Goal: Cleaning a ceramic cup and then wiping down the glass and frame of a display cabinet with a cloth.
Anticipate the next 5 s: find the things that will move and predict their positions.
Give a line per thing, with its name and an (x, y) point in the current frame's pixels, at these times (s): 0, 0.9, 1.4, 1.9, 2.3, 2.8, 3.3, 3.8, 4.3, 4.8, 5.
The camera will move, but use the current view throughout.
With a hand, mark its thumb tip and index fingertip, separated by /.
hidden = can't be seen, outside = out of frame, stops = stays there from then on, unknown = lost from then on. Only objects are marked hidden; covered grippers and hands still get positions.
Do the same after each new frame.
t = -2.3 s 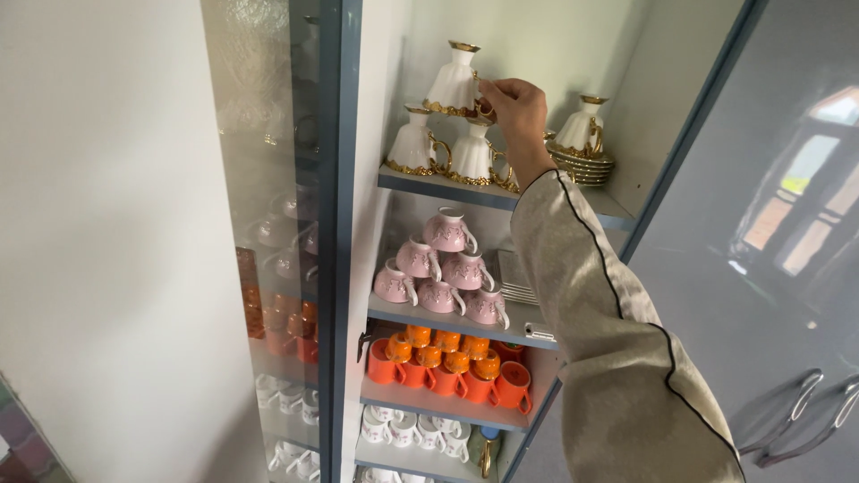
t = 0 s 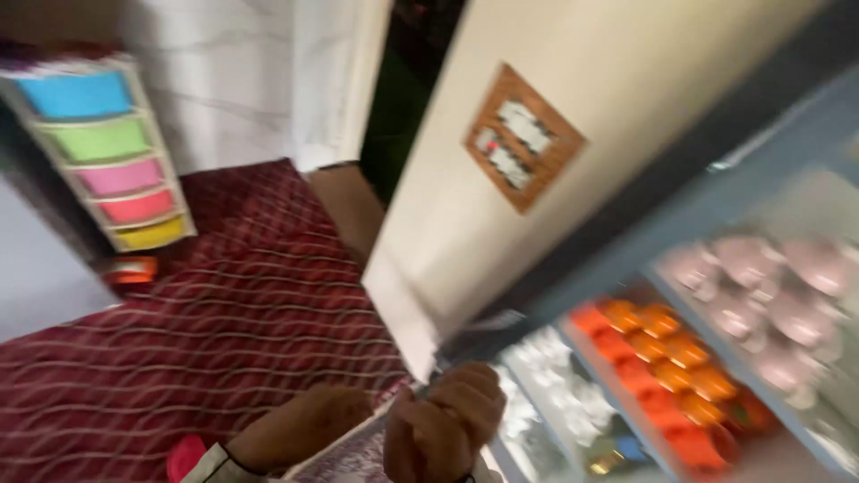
left hand: (358, 420)/(363, 426) outside outside outside outside outside outside outside outside outside outside
right hand: (396, 388)/(412, 389) outside outside outside outside outside outside outside outside outside outside

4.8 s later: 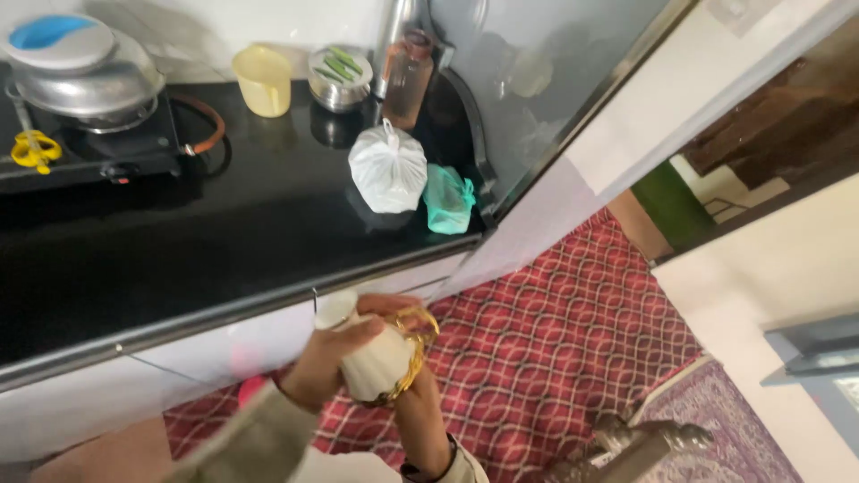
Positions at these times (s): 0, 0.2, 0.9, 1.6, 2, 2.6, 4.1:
white ceramic cup with gold trim: (373, 353) (375, 353) (385, 356) (405, 392) (420, 370) (412, 282) (436, 318)
dark blue cloth: (353, 441) (340, 457) (363, 431) (405, 452) (426, 418) (402, 307) (421, 391)
left hand: (373, 319)/(401, 296) (375, 326)/(398, 333) (395, 357)/(411, 333) (401, 351)/(427, 354) (434, 339)/(439, 356) (395, 275)/(400, 294) (440, 347)/(416, 346)
right hand: (374, 386)/(382, 340) (388, 408)/(374, 355) (429, 358)/(401, 347) (434, 382)/(424, 379) (457, 345)/(439, 348) (371, 337)/(384, 295) (402, 371)/(420, 323)

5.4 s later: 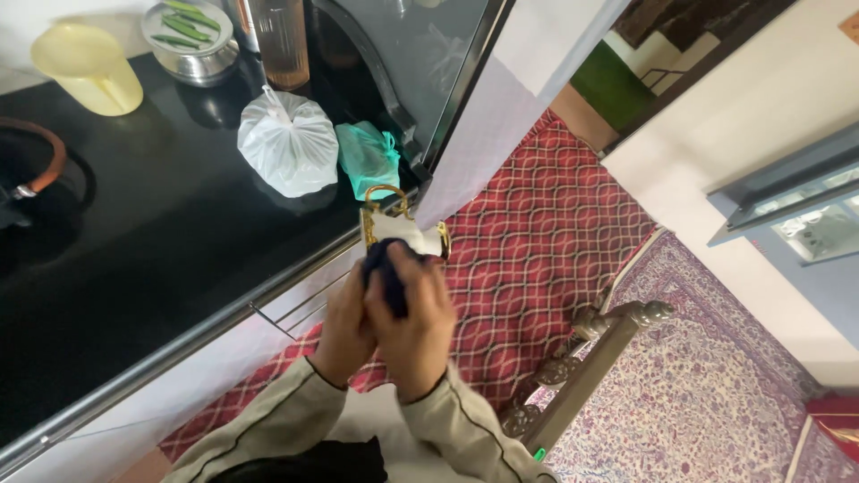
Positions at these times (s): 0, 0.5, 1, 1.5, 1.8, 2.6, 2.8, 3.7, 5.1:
white ceramic cup with gold trim: (400, 235) (396, 250) (403, 230) (389, 267) (398, 275) (417, 307) (418, 314) (430, 287) (409, 268)
dark blue cloth: (389, 274) (436, 264) (391, 268) (453, 300) (432, 329) (403, 393) (467, 311) (466, 304) (438, 239)
left hand: (385, 293)/(379, 262) (394, 292)/(401, 279) (382, 284)/(388, 266) (373, 276)/(387, 251) (402, 296)/(400, 284) (438, 349)/(433, 336) (437, 328)/(437, 314) (430, 314)/(429, 302) (421, 271)/(400, 285)
right hand: (388, 273)/(402, 244) (420, 251)/(444, 226) (384, 267)/(407, 242) (432, 304)/(465, 274) (409, 310)/(436, 295) (447, 305)/(429, 301) (459, 302)/(475, 282) (476, 292)/(479, 274) (388, 283)/(434, 229)

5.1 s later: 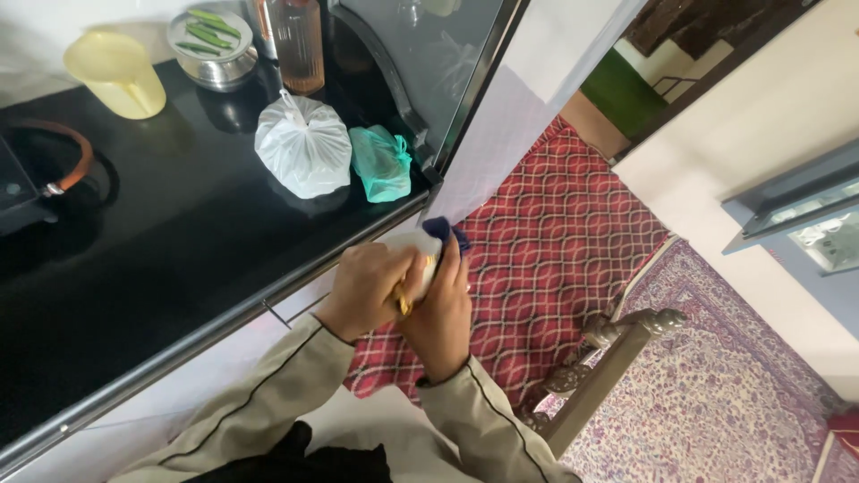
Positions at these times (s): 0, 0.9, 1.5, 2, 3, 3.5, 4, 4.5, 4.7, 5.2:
white ceramic cup with gold trim: (415, 263) (400, 255) (396, 287) (366, 276) (370, 303) (370, 258) (373, 277) (349, 245) (348, 259) (392, 282)
dark blue cloth: (444, 235) (423, 232) (404, 355) (389, 272) (411, 277) (368, 284) (407, 270) (394, 291) (390, 270) (348, 349)
left hand: (427, 267)/(406, 280) (422, 285)/(408, 287) (368, 241)/(370, 272) (346, 212)/(344, 271) (352, 237)/(359, 274) (354, 211)/(353, 254) (363, 222)/(358, 258) (312, 201)/(324, 238) (316, 215)/(325, 248) (384, 245)/(369, 274)
right hand: (394, 278)/(441, 224) (384, 295)/(427, 246) (390, 310)/(385, 306) (391, 301)/(391, 270) (403, 296)/(393, 289) (383, 315)/(353, 305) (392, 277)/(380, 258) (396, 290)/(401, 251) (377, 302)/(381, 256) (336, 314)/(381, 245)

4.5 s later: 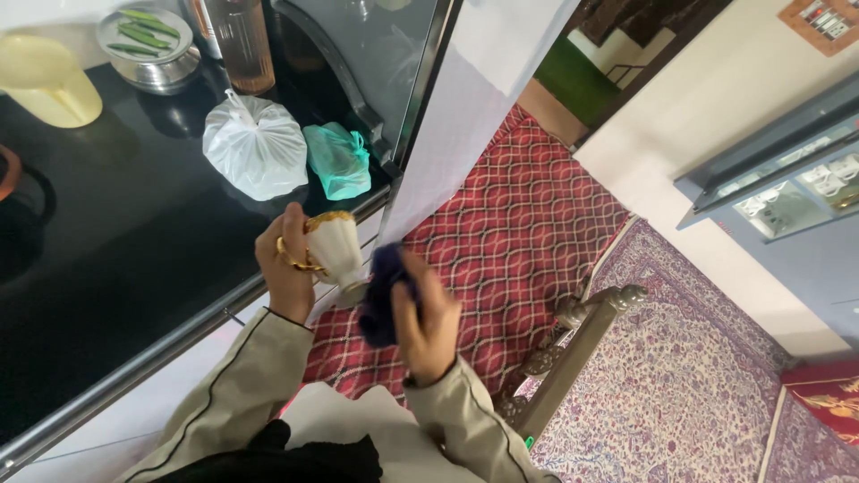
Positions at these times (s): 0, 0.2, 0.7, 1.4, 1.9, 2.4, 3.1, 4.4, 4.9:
white ceramic cup with gold trim: (336, 251) (335, 265) (382, 284) (393, 290) (422, 322) (397, 303) (400, 305) (386, 268) (397, 272)
dark blue cloth: (385, 293) (379, 272) (343, 354) (358, 388) (394, 346) (432, 301) (404, 377) (433, 353) (428, 307)
left hand: (296, 209)/(311, 245) (301, 222)/(312, 255) (372, 247)/(359, 278) (371, 261)/(376, 282) (433, 323)/(416, 334) (412, 297)/(401, 309) (367, 271)/(375, 296) (376, 272)/(370, 277) (377, 264)/(379, 279)
right hand: (387, 292)/(389, 253) (369, 304)/(370, 259) (328, 320)/(368, 248) (356, 332)/(372, 281) (389, 317)/(417, 263) (383, 351)/(423, 273) (424, 317)/(401, 341) (451, 307)/(430, 323) (411, 304)/(428, 281)

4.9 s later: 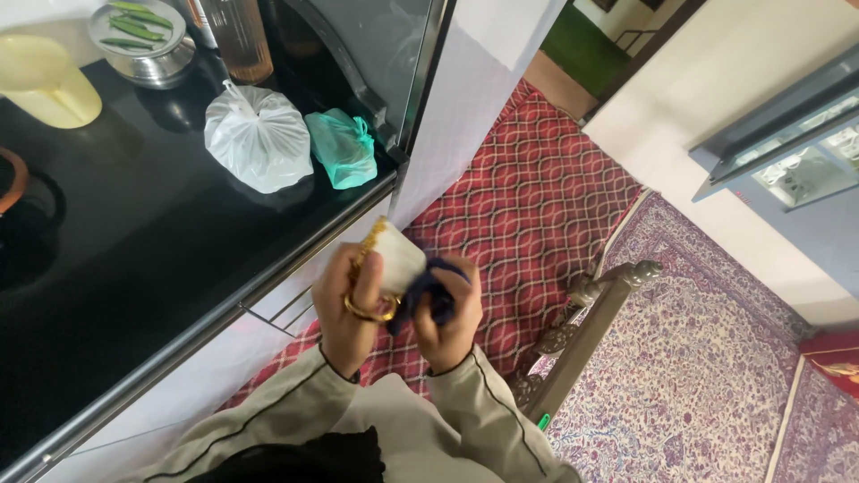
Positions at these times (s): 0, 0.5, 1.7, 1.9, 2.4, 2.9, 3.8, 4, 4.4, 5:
white ceramic cup with gold trim: (395, 260) (407, 251) (379, 277) (375, 282) (388, 273) (397, 270) (377, 258) (381, 254) (393, 249) (399, 234)
dark blue cloth: (429, 294) (450, 298) (412, 343) (422, 328) (421, 327) (454, 265) (441, 278) (431, 297) (472, 288) (374, 273)
left hand: (373, 254)/(377, 268) (416, 281)/(405, 289) (348, 315)/(368, 298) (350, 322)/(372, 305) (353, 318)/(372, 295) (384, 273)/(393, 258) (357, 259)/(374, 249) (377, 274)/(377, 286) (399, 290)/(389, 295) (385, 287)/(387, 267)
right hand: (413, 291)/(429, 267) (452, 269)/(456, 245) (439, 265)/(429, 254) (428, 269)/(423, 262) (433, 267)/(431, 275) (439, 259)/(483, 239) (405, 283)/(444, 242) (414, 283)/(443, 259) (538, 250)/(485, 242) (370, 283)/(376, 250)

